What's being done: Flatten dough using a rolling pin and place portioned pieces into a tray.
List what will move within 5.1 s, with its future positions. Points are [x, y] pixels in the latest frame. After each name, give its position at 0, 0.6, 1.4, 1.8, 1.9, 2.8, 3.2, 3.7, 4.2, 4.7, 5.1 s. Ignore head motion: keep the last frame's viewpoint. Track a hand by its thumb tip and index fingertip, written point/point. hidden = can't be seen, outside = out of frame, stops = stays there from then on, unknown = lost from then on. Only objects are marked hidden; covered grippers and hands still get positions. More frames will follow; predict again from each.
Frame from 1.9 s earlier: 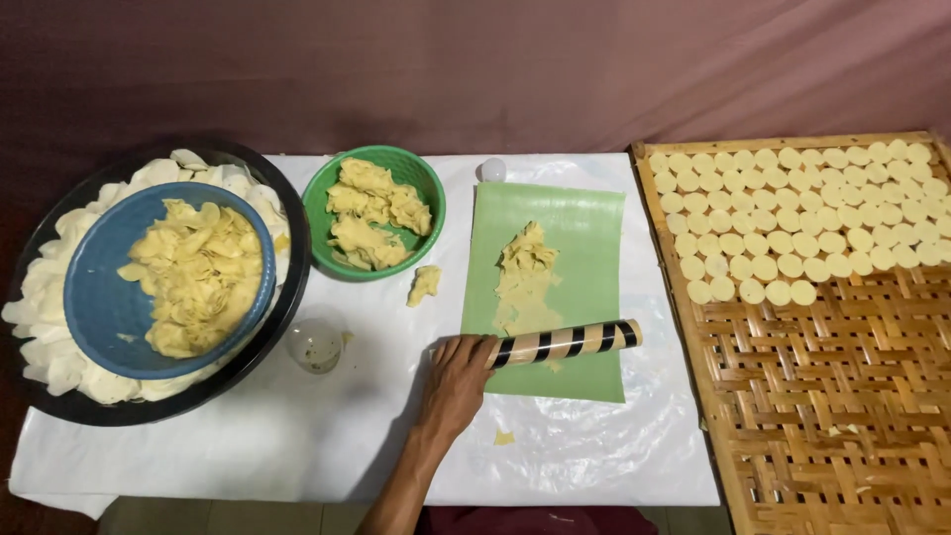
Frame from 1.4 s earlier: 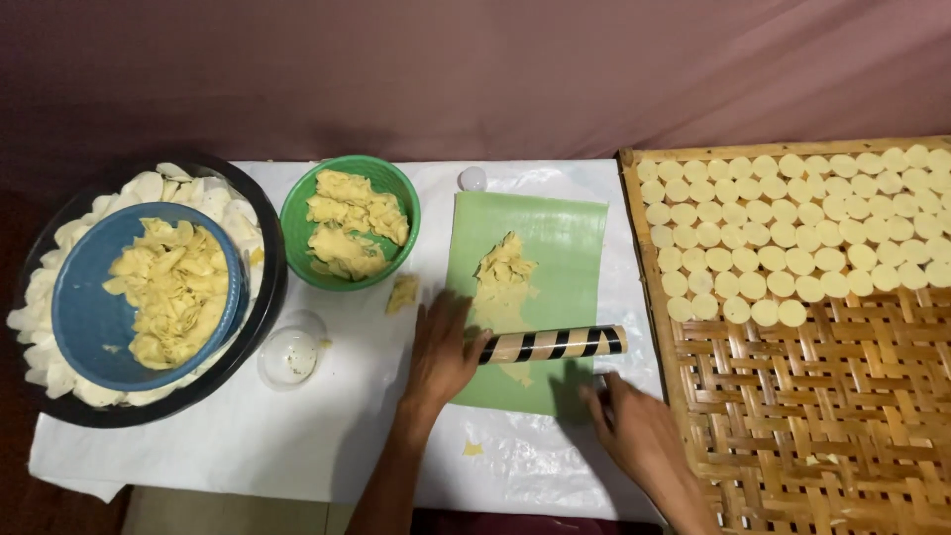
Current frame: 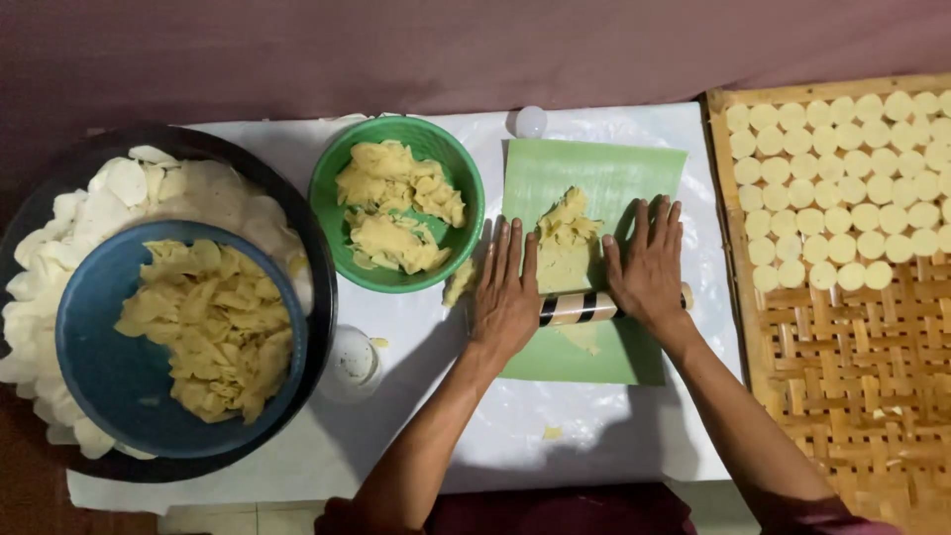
black-striped rolling pin: [581, 308] [582, 339] [582, 338] [576, 337] [580, 316] [594, 364] [598, 334] [606, 392] [604, 317] [608, 329] [617, 365]
green rectangular sheet: [588, 262] [588, 262] [588, 262] [582, 274] [587, 287] [590, 305] [590, 305] [590, 305] [588, 301] [599, 311] [599, 311]
partly flattened yellow dough: [568, 260] [565, 271] [570, 277] [569, 283] [580, 300] [576, 307] [586, 310] [581, 318] [594, 322] stops
left hand: [531, 281]/[526, 233] [551, 319]/[530, 274] [562, 315]/[523, 271] [549, 362]/[539, 325] [551, 342]/[540, 304] [574, 358]/[544, 318] [573, 302]/[530, 257] [575, 412]/[562, 368] [562, 338]/[562, 306] [574, 300]/[529, 260] [588, 374]/[545, 324]
right hand: [603, 237]/[645, 204] [606, 289]/[640, 252] [663, 307]/[681, 280] [672, 375]/[701, 350] [675, 386]/[700, 358] [637, 353]/[657, 314] [633, 302]/[651, 262] [645, 448]/[660, 420] [699, 371]/[691, 358] [620, 296]/[647, 253] [626, 361]/[645, 321]

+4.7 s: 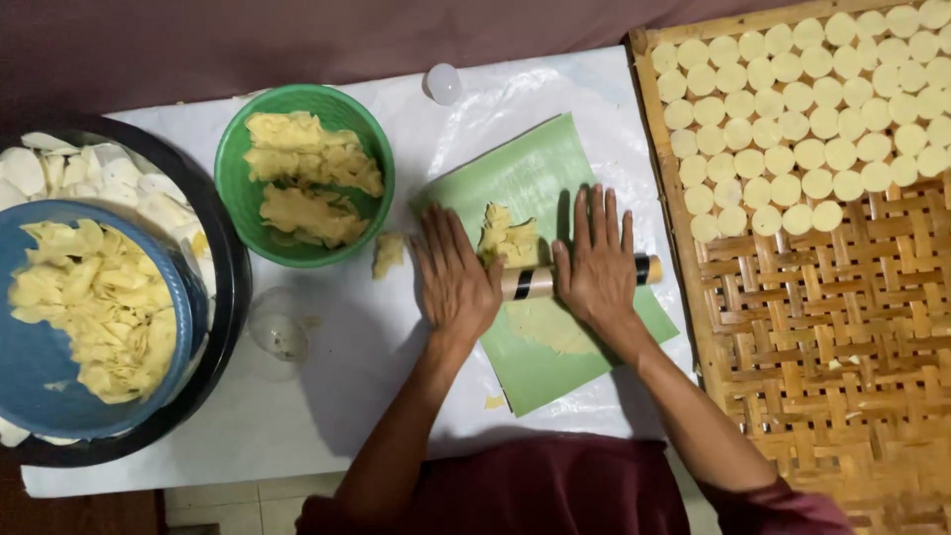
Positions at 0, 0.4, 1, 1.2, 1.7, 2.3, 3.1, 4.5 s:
black-striped rolling pin: [542, 281] [558, 317] [556, 333] [544, 301] [521, 265] [515, 252] [525, 237] [559, 274]
partly flattened yellow dough: [529, 273] [529, 279] [523, 284] [524, 276] [512, 243] [522, 263] [519, 265] [526, 257]
small torn dough piece: hidden hidden hidden hidden hidden [555, 192] [552, 222] [552, 222]
left hand: [505, 255]/[452, 218] [531, 330]/[480, 283] [512, 355]/[486, 313] [499, 333]/[481, 302] [482, 302]/[460, 273] [479, 288]/[457, 259] [480, 277]/[462, 246] [515, 299]/[491, 273]
right hand: [553, 248]/[577, 201] [570, 314]/[585, 271] [573, 384]/[574, 352] [549, 395]/[555, 372] [510, 283]/[529, 272] [571, 153]/[571, 144] [532, 290]/[525, 277] [544, 249]/[549, 221]

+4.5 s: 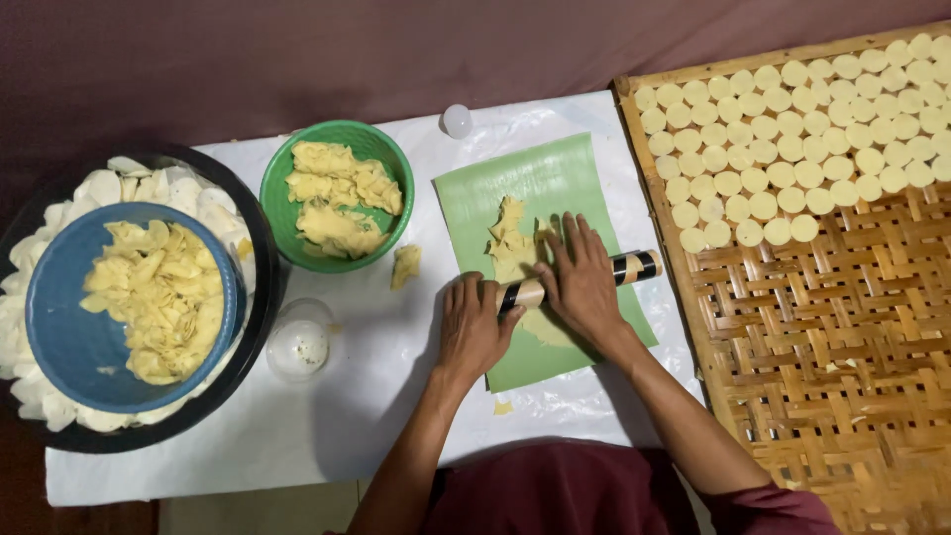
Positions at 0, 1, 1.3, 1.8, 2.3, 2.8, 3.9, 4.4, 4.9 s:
black-striped rolling pin: [557, 285] [562, 309] [564, 302] [565, 332] [570, 349] [559, 293] [537, 289] [473, 265] [476, 271]
green rectangular sheet: [542, 260] [542, 260] [542, 260] [542, 260] [542, 260] [542, 260] [538, 269] [526, 245] [526, 245]
left hand: [518, 311]/[496, 286] [525, 322]/[492, 284] [519, 269]/[481, 234] [521, 332]/[495, 294] [507, 371]/[505, 339] [516, 304]/[500, 273] [494, 342]/[477, 313] [463, 336]/[438, 319] [461, 336]/[434, 321]
right hand: [543, 262]/[547, 239] [546, 318]/[565, 278] [554, 295]/[562, 262] [567, 327]/[585, 286] [571, 374]/[568, 334] [563, 246]/[569, 216] [629, 365]/[632, 338] [590, 306]/[580, 280] [560, 205]/[556, 207]

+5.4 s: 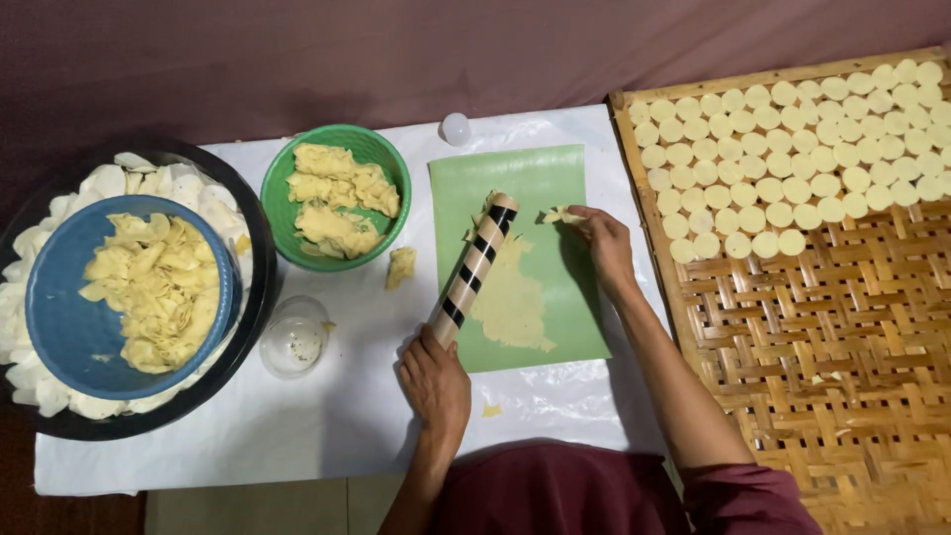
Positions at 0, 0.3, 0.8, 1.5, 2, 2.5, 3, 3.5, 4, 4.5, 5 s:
black-striped rolling pin: [470, 281] [470, 278] [473, 278] [474, 276] [475, 275] [500, 277] [513, 290] [524, 293] [537, 307] [540, 314] [535, 304]
partly flattened yellow dough: [507, 282] [507, 282] [507, 282] [507, 282] [507, 282] [502, 276] [484, 266] [488, 270] stops
small torn dough piece: [560, 217] [546, 273] [531, 300] [536, 303] [527, 307] hidden hidden hidden hidden hidden hidden
left hand: [452, 340]/[425, 325] [452, 338]/[425, 324] [452, 339]/[427, 324] [454, 339]/[429, 324] [454, 339]/[428, 324] [472, 338]/[447, 319] [476, 327]/[470, 292] [480, 283]/[451, 265] [499, 308]/[468, 275] [507, 326]/[472, 292] [477, 277]/[442, 243]
right hand: [586, 219]/[572, 206] [552, 281]/[553, 271] [548, 321]/[533, 300] [528, 311]/[535, 312] [526, 319]/[521, 312] [585, 321]/[601, 313] [569, 248]/[577, 245] [510, 259]/[529, 219] [531, 296]/[544, 253] [537, 317]/[556, 273] [515, 272]/[543, 232]

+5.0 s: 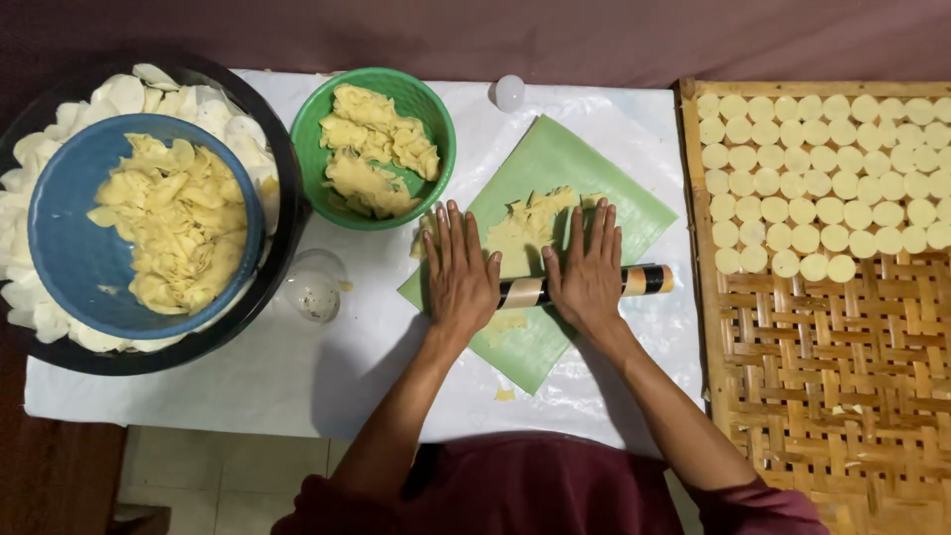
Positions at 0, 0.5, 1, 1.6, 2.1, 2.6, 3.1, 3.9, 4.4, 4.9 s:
black-striped rolling pin: [559, 288] [572, 336] [566, 304] [523, 267] [501, 253] [531, 253] [606, 307] [558, 292] [565, 321] [567, 309]
green rectangular sheet: [536, 254] [536, 254] [536, 254] [567, 241] [573, 235] [573, 235] [562, 234] [549, 235] stops
partly flattened yellow dough: [517, 250] [509, 252] [509, 252] [555, 262] [563, 260] [563, 260] [551, 248] [534, 247] [533, 247] [536, 229]
small dough scrap: [591, 199] [591, 199] [591, 199] [591, 199] [603, 155] [612, 309] hidden hidden hidden hidden
left hand: [502, 252]/[470, 212] [514, 375]/[501, 334] [508, 342]/[494, 305] [474, 327]/[456, 302] [475, 327]/[452, 306] [495, 331]/[476, 309] [546, 330]/[545, 299] [500, 328]/[495, 299] [505, 345]/[518, 317] [574, 282]/[549, 238]
right hand: [541, 252]/[577, 212] [574, 366]/[587, 327] [531, 368]/[543, 391] [651, 335]/[658, 335] [590, 163]/[578, 146] [585, 313]/[606, 311] [632, 337]/[644, 331] [604, 339]/[629, 327] [605, 307]/[608, 278] [593, 264]/[606, 230]

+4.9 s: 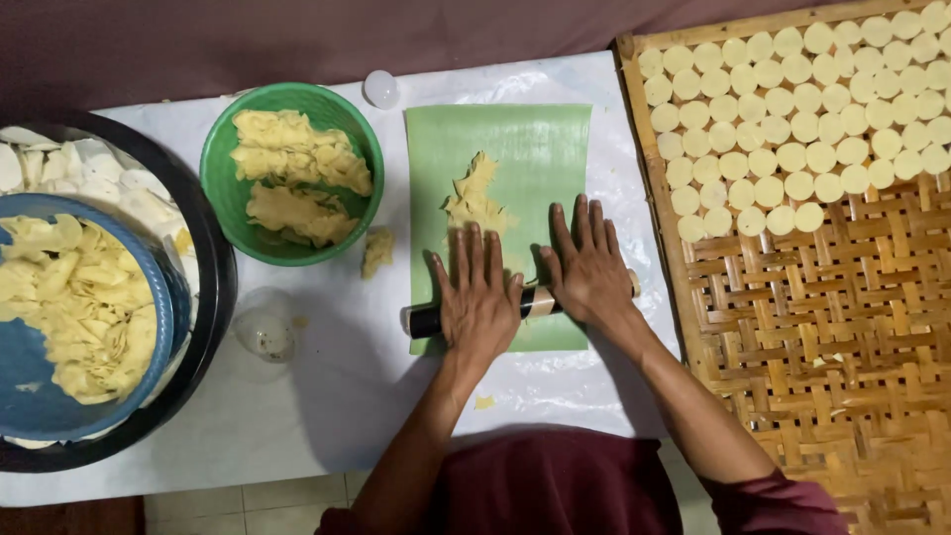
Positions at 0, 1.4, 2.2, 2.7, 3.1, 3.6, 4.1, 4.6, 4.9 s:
black-striped rolling pin: [523, 302] [526, 283] [526, 273] [529, 299] [536, 305] [532, 332] [530, 317] [525, 293] [527, 285]
partly flattened yellow dough: [475, 226] [480, 230] [478, 222] [479, 242] [489, 242] [486, 246] [481, 240] [474, 219] [474, 219]
left hand: [525, 274]/[492, 232] [522, 290]/[499, 249] [523, 268]/[494, 221] [525, 319]/[498, 278] [499, 290]/[475, 259] [498, 349]/[479, 308] [498, 315]/[477, 272] [496, 288]/[463, 249] [495, 282]/[464, 244]
right hand: [543, 250]/[553, 211] [546, 273]/[555, 234] [541, 243]/[556, 198] [544, 299]/[564, 253] [560, 295]/[564, 264] [556, 350]/[563, 311] [550, 328]/[562, 284] [522, 236]/[524, 204] [488, 186]/[487, 176]

